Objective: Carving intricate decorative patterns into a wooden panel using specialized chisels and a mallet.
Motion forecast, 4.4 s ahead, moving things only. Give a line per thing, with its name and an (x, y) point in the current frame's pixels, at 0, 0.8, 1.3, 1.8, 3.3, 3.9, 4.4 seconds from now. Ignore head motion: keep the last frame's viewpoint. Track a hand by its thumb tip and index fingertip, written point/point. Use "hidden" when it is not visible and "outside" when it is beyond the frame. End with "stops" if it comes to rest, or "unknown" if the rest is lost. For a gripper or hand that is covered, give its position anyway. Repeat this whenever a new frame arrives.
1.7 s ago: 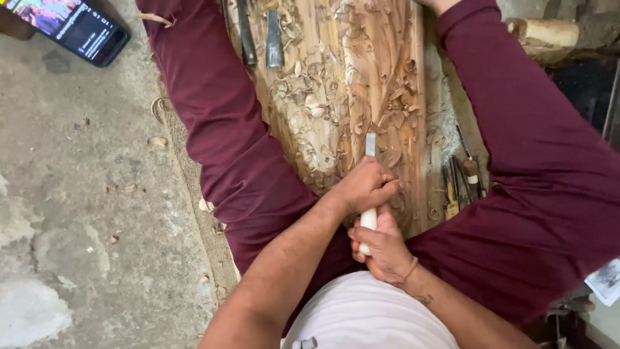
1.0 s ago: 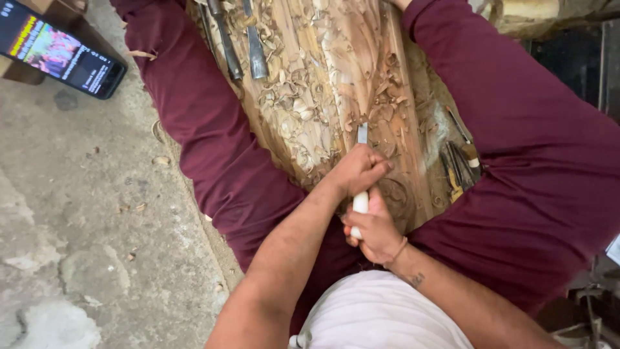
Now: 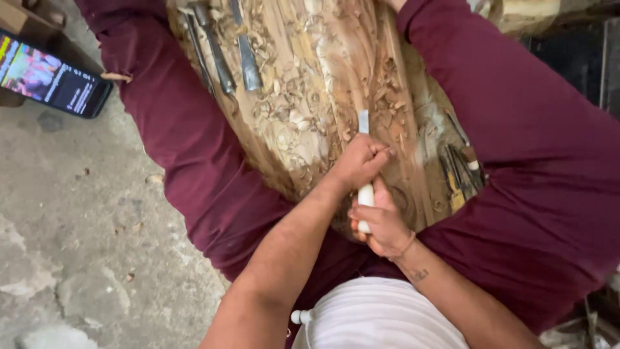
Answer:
white-handled flat chisel: (365, 173) (364, 185) (363, 179) (365, 172) (356, 154) (364, 149) (363, 149)
left hand: (391, 154)/(377, 164) (389, 164)/(371, 175) (387, 156)/(371, 169) (383, 147)/(372, 163) (353, 166)/(355, 151) (366, 163)/(362, 142) (364, 162)/(362, 143)
right hand: (351, 210)/(362, 169) (350, 224)/(359, 183) (351, 221)/(357, 183) (355, 214)/(359, 174) (363, 188)/(365, 160) (377, 180)/(377, 155) (377, 182)/(375, 167)

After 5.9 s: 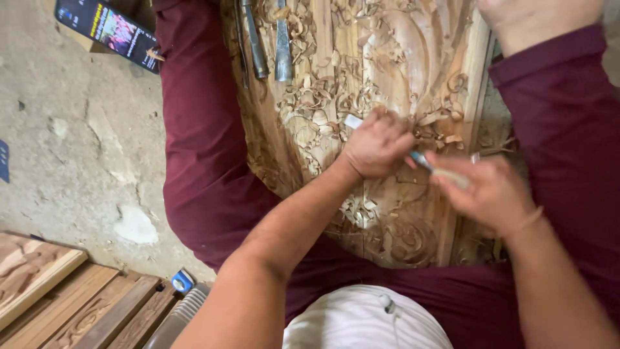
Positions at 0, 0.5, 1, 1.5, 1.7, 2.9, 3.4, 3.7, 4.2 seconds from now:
white-handled flat chisel: (408, 152) (409, 156) (381, 189) (381, 191) (384, 185) (386, 162) (397, 182) (401, 170) (451, 216)
left hand: (421, 163)/(402, 142) (418, 162)/(406, 140) (400, 174)/(386, 168) (403, 177)/(389, 168) (405, 172)/(386, 168) (411, 144)/(395, 141) (421, 165)/(408, 160) (422, 147)/(405, 147) (456, 239)/(477, 216)
right hand: (439, 182)/(434, 162) (440, 182)/(431, 163) (391, 227)/(392, 203) (391, 227)/(389, 202) (396, 222)/(395, 201) (395, 198)/(396, 174) (406, 219)/(410, 196) (419, 204)/(419, 180) (441, 259)/(457, 228)

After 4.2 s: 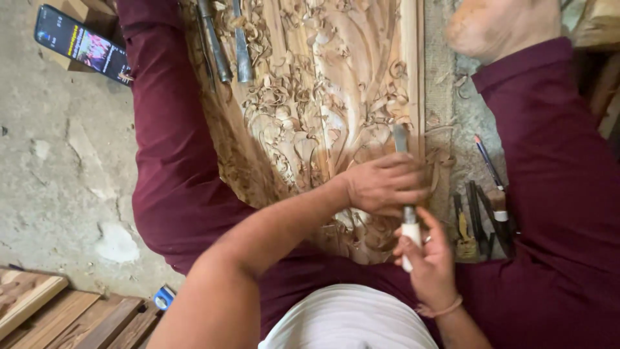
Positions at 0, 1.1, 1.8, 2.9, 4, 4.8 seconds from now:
white-handled flat chisel: (407, 197) (405, 198) (421, 183) (428, 170) stops
left hand: (413, 217)/(427, 192) (395, 209)/(404, 191) (420, 196)/(419, 175) (433, 184)/(421, 160) (440, 182)/(423, 159) (432, 180)/(418, 160)
right hand: (403, 239)/(417, 209) (396, 237)/(405, 217) (428, 224)/(433, 194) (443, 205)/(441, 178) (454, 214)/(450, 180) (455, 209)/(457, 184)

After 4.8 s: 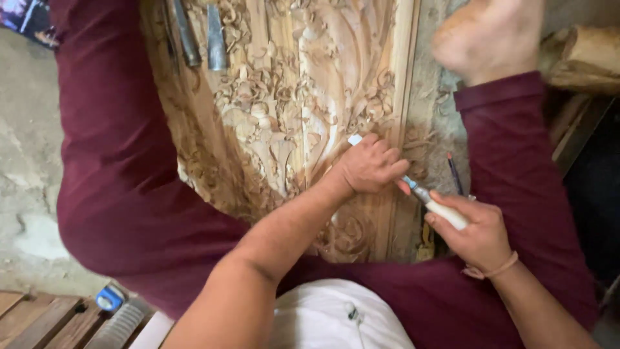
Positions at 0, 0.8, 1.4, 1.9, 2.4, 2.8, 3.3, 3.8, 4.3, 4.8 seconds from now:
white-handled flat chisel: (408, 181) (404, 192) (390, 208) (387, 202) (386, 193) (387, 217) (384, 293) (399, 276) (389, 223) (355, 243)
left hand: (408, 187)/(397, 166) (414, 188)/(395, 167) (405, 181)/(407, 167) (412, 185)/(397, 172) (416, 180)/(394, 171) (412, 163)/(419, 146) (353, 269)/(333, 227) (339, 293)/(333, 257) (241, 280)/(233, 268) (273, 254)/(259, 240)
right hand: (430, 217)/(434, 193) (434, 216)/(437, 194) (416, 230)/(420, 209) (422, 227)/(424, 208) (424, 225)/(428, 203) (424, 230)/(429, 210) (413, 262)/(412, 239) (419, 239)/(422, 215) (381, 219)/(415, 165) outside

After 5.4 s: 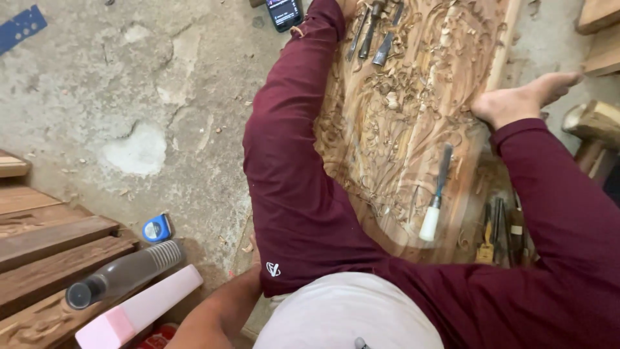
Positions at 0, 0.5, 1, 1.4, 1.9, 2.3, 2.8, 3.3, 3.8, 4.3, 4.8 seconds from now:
white-handled flat chisel: (438, 194) (438, 194) (438, 194) (427, 216) (398, 244) (396, 240) (390, 231) (400, 225) (434, 229) (442, 218) (439, 224)
left hand: (287, 245)/(274, 222) (265, 232)/(257, 218) (284, 191)/(268, 167) (442, 268)/(438, 249) (427, 265)/(422, 252) (423, 255)/(411, 261) (417, 243)/(398, 246) (422, 247)/(410, 247) (417, 250)/(418, 238) (417, 245)/(415, 234) (413, 246)/(412, 236)
right hand: (580, 81)/(547, 99) (488, 98)/(563, 90) (474, 180)/(525, 168) (414, 254)/(429, 239) (406, 293)/(401, 273) (387, 289)/(394, 266) (377, 277)/(390, 259) (391, 282)/(403, 257) (441, 273)/(441, 252) (438, 266)/(436, 245) (430, 272)/(431, 254)

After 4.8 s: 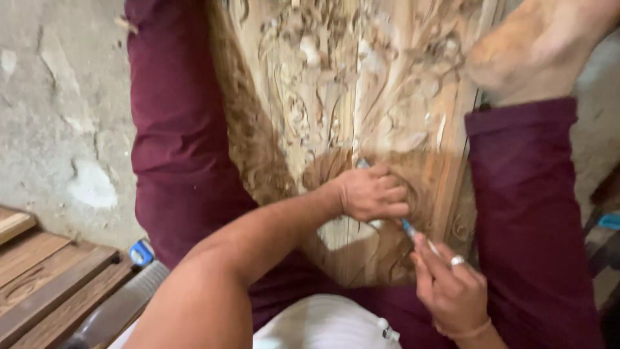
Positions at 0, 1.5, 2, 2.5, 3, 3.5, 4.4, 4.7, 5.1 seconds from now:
white-handled flat chisel: (403, 221) (396, 225) (399, 216) (400, 220) (408, 213) (410, 205) (406, 218) (407, 213) (411, 203)
left hand: (396, 224)/(395, 211) (386, 216)/(386, 208) (395, 214)/(391, 202) (394, 212)/(393, 203) (404, 208)/(403, 194) (402, 201)/(401, 193) (397, 212)/(400, 203) (404, 206)/(407, 195) (405, 203)/(406, 190)
right hand: (415, 261)/(416, 238) (408, 258)/(410, 240) (416, 257)/(415, 233) (420, 260)/(418, 238) (431, 245)/(432, 228) (429, 239)/(429, 219) (421, 249)/(426, 230) (425, 252)/(425, 229) (431, 236)/(433, 218)

